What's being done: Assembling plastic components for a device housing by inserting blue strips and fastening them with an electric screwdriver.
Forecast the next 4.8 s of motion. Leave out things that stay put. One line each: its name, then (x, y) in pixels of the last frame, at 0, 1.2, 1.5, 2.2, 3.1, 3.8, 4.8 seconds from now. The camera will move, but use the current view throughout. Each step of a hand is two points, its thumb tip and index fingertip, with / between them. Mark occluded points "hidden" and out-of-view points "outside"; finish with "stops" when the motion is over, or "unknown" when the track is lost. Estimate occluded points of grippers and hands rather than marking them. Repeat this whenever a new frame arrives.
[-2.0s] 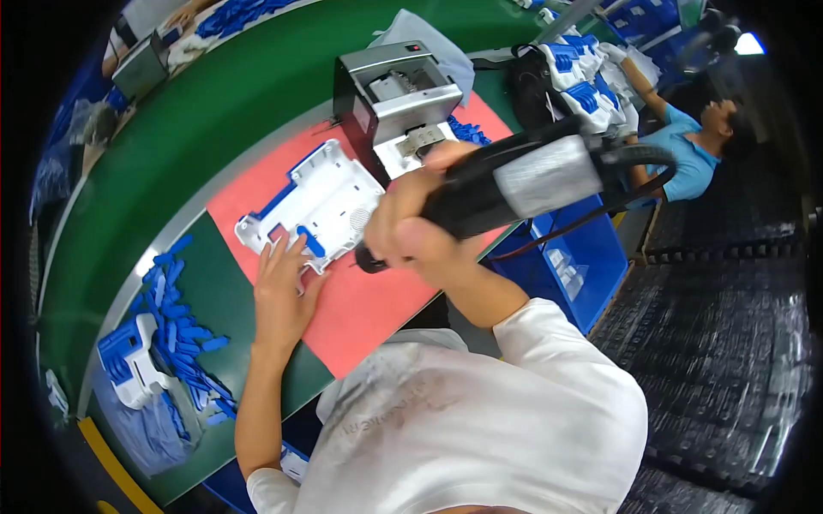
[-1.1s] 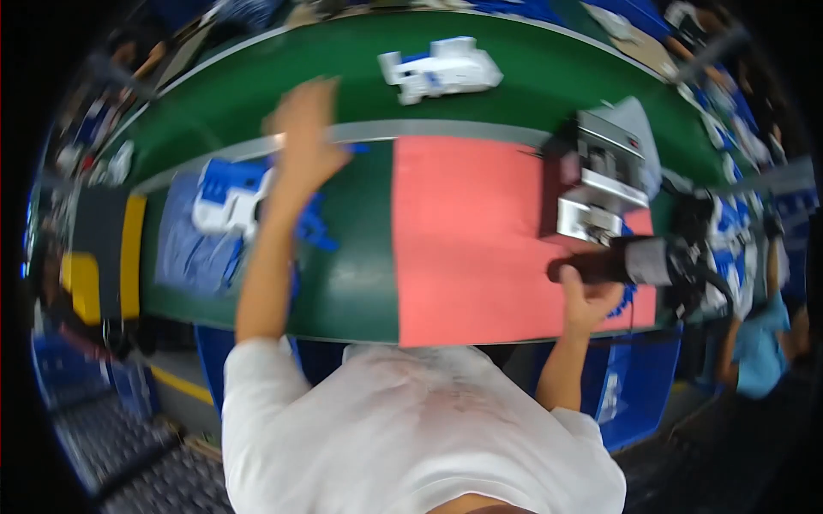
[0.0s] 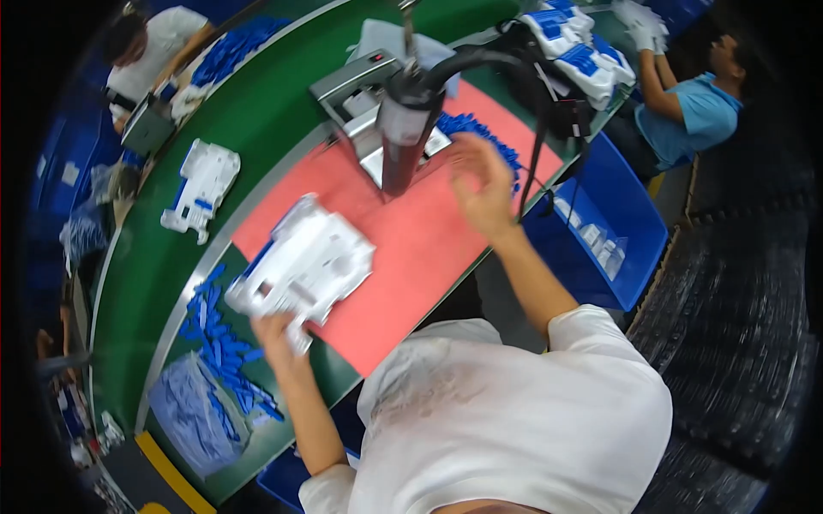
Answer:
black electric screwdriver: (405, 131) (405, 131) (405, 131) (405, 131) (424, 114) (468, 121) (338, 180)
white and blue plastic housing: (302, 267) (333, 246) (333, 246) (328, 245) (333, 244) (336, 236) (331, 242)
blue plastic strip: hidden (276, 344) (310, 336) (340, 261) (335, 266) (335, 259) (336, 256)
left hand: (284, 314)/(266, 291) (278, 351)/(271, 343) (315, 341)/(301, 334) (332, 296)/(309, 274) (344, 301)/(341, 273) (340, 293)/(342, 267) (346, 290)/(341, 267)
right hand: (453, 173)/(454, 137) (396, 233)/(391, 225) (334, 260)/(335, 252) (332, 254)/(326, 250) (357, 168)/(366, 139) (389, 139)/(418, 78) (293, 219)/(277, 185)

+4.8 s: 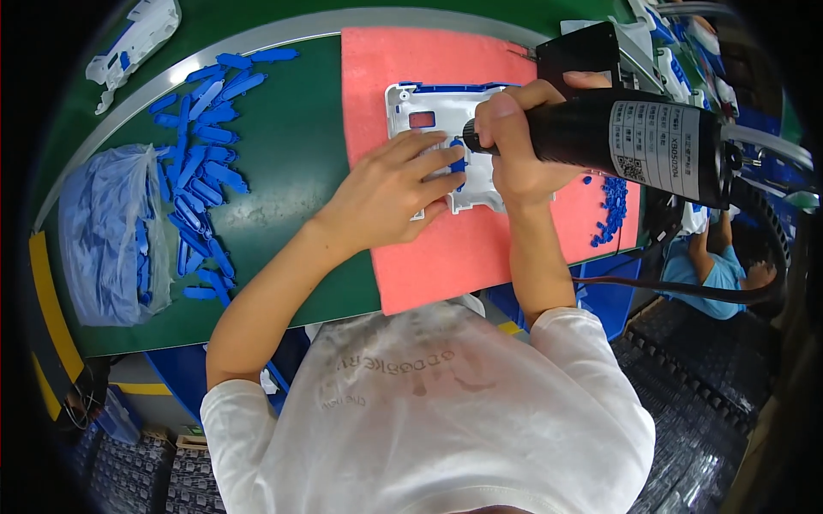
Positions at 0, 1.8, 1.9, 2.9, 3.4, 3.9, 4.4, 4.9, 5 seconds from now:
black electric screwdriver: (604, 139) (635, 183) (633, 183) (679, 263) (718, 215) (738, 258) (734, 253) (718, 245) (710, 242)
left hand: (433, 203)/(457, 179) (432, 200)/(450, 177) (433, 200)/(450, 177) (426, 201)/(452, 175) stops
right hand: (501, 98)/(565, 68) (519, 128)/(594, 94) (516, 128)/(591, 94) (628, 197)/(673, 186) (669, 158)/(706, 157) (742, 217)/(738, 217) (726, 210)/(739, 216) (666, 178)/(708, 166) (643, 167)/(698, 148)

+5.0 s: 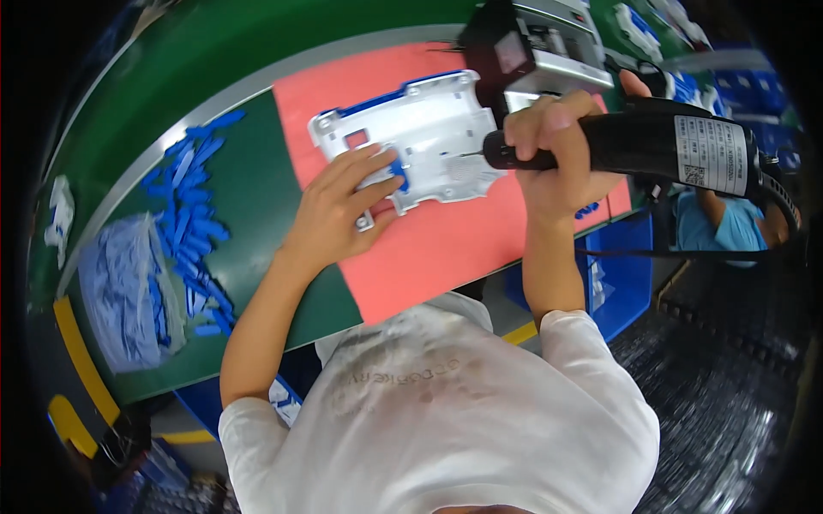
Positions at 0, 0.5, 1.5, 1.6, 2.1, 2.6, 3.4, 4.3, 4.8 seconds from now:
black electric screwdriver: (630, 146) (471, 109) (431, 166) (434, 169) (697, 171) (655, 166) (502, 181) (611, 233) (628, 163)
white and blue plastic housing: (405, 141) (421, 140) (424, 136) (425, 134) (404, 146) (406, 146) (420, 138) (412, 135) (286, 28)
blue plastic strip: (399, 171) (418, 166) (418, 168) (418, 167) (391, 175) (394, 173) (412, 163) (400, 159) (263, 107)
left hand: (379, 212)/(396, 183) (392, 213)/(397, 185) (391, 212)/(395, 191) (392, 213)/(395, 191) (379, 214)/(391, 186) (379, 214)/(394, 180) (391, 212)/(396, 181) (387, 210)/(387, 183) (238, 53)/(238, 58)
right hand: (549, 106)/(617, 63) (405, 118)/(444, 47) (380, 162)/(405, 126) (384, 158)/(405, 116) (672, 123)/(663, 133) (597, 126)/(655, 94) (422, 176)/(457, 121) (569, 201)/(594, 159) (551, 150)/(581, 127)

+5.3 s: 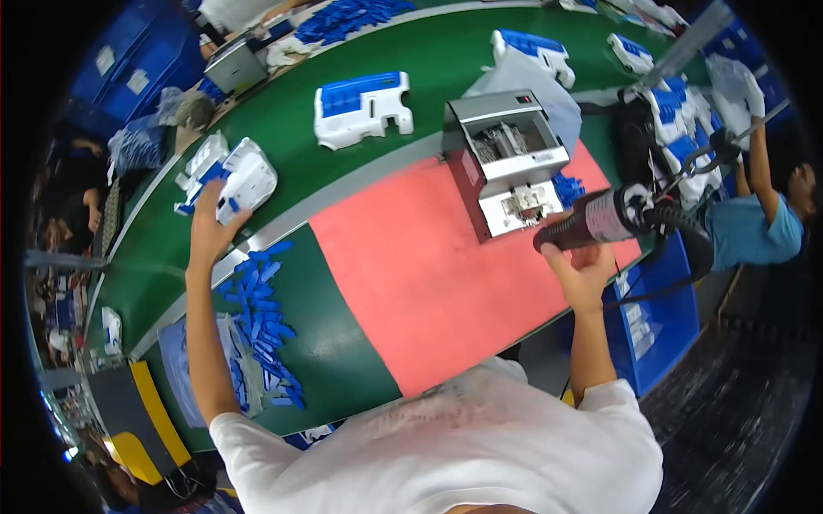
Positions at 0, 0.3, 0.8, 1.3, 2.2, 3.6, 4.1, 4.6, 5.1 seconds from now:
black electric screwdriver: (595, 220) (582, 186) (582, 186) (582, 186) (582, 186) (582, 186) (640, 189) (598, 188) (440, 229)
white and blue plastic housing: (242, 180) (211, 202) stops
white and blue plastic housing: (364, 109) (343, 111) (270, 134) (380, 281) (380, 281) (404, 275) (404, 257) stops
blue plastic strip: (233, 206) (210, 223) stops
blue plastic strip: hidden hidden hidden hidden (311, 289) (394, 296) (398, 287) (400, 280) (409, 276)
small blue plastic button: hidden hidden (546, 231) (403, 273) (374, 285) hidden hidden hidden hidden
left hand: (245, 206)/(228, 181) (394, 100)/(370, 68) (263, 130)/(232, 92) (331, 299)/(307, 274) (310, 296)/(311, 289) (394, 331)/(398, 303) (396, 316)/(401, 292) (400, 310)/(401, 284) (411, 310)/(410, 284)
right hand: (542, 247)/(562, 216) (572, 227)/(585, 205) (548, 239)/(551, 231) (408, 278)/(402, 267) (383, 286)/(374, 277) (506, 260)/(546, 250) (582, 177)/(637, 137) (544, 184)/(581, 142) (383, 234)/(412, 171)

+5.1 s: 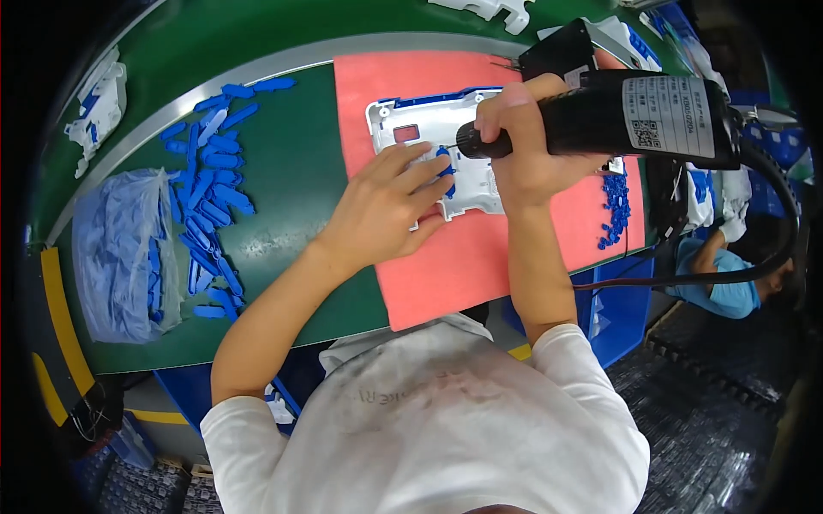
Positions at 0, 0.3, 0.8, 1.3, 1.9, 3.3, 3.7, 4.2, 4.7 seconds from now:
black electric screwdriver: (604, 122) (584, 111) (572, 106) (572, 118) (688, 211) (594, 134) (590, 136) (584, 159) (570, 166)
right hand: (506, 91)/(596, 49) (495, 87)/(582, 41) (471, 88)/(548, 50) (468, 103)/(551, 42) (674, 171)/(678, 174) (515, 118)/(583, 67) (506, 114)/(577, 63) (496, 129)/(567, 83) (484, 148)/(577, 83)

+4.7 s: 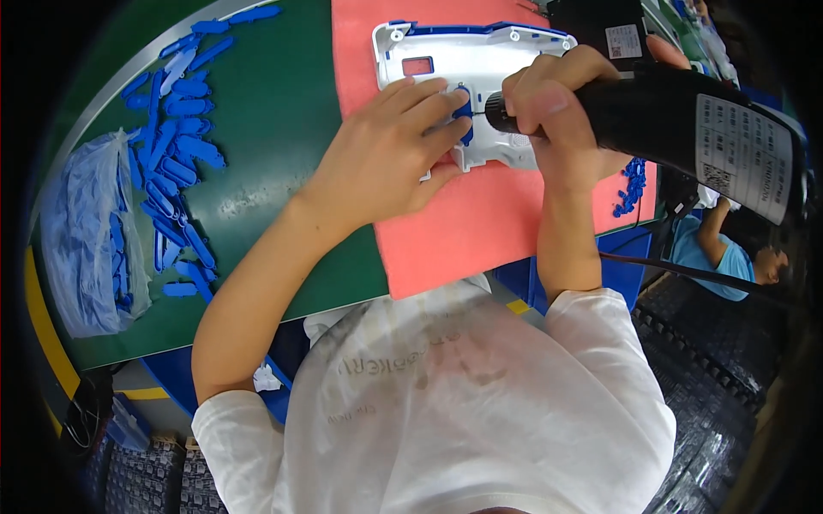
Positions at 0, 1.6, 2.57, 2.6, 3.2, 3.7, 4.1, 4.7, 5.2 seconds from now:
black electric screwdriver: (649, 128) (703, 221) (737, 193) (734, 201) (663, 138) (658, 135) (652, 133) (640, 148) (754, 209)
white and blue plastic housing: (469, 93) (518, 92) (534, 89) (527, 92) (483, 89) (480, 84) (478, 81) (474, 80) (523, 89)
white and blue plastic housing: hidden (48, 246) (41, 262) stops
blue plastic strip: (463, 116) (492, 111) (497, 111) (490, 113) (471, 110) (469, 110) (466, 109) (461, 105) (482, 119)
right hand: (532, 84)/(658, 38) (670, 182)/(723, 170) (711, 138)/(736, 146) (718, 153)/(750, 158) (564, 72)/(670, 47) (578, 66)/(638, 50) (565, 67)/(640, 46) (528, 91)/(579, 72) (748, 166)/(767, 174)

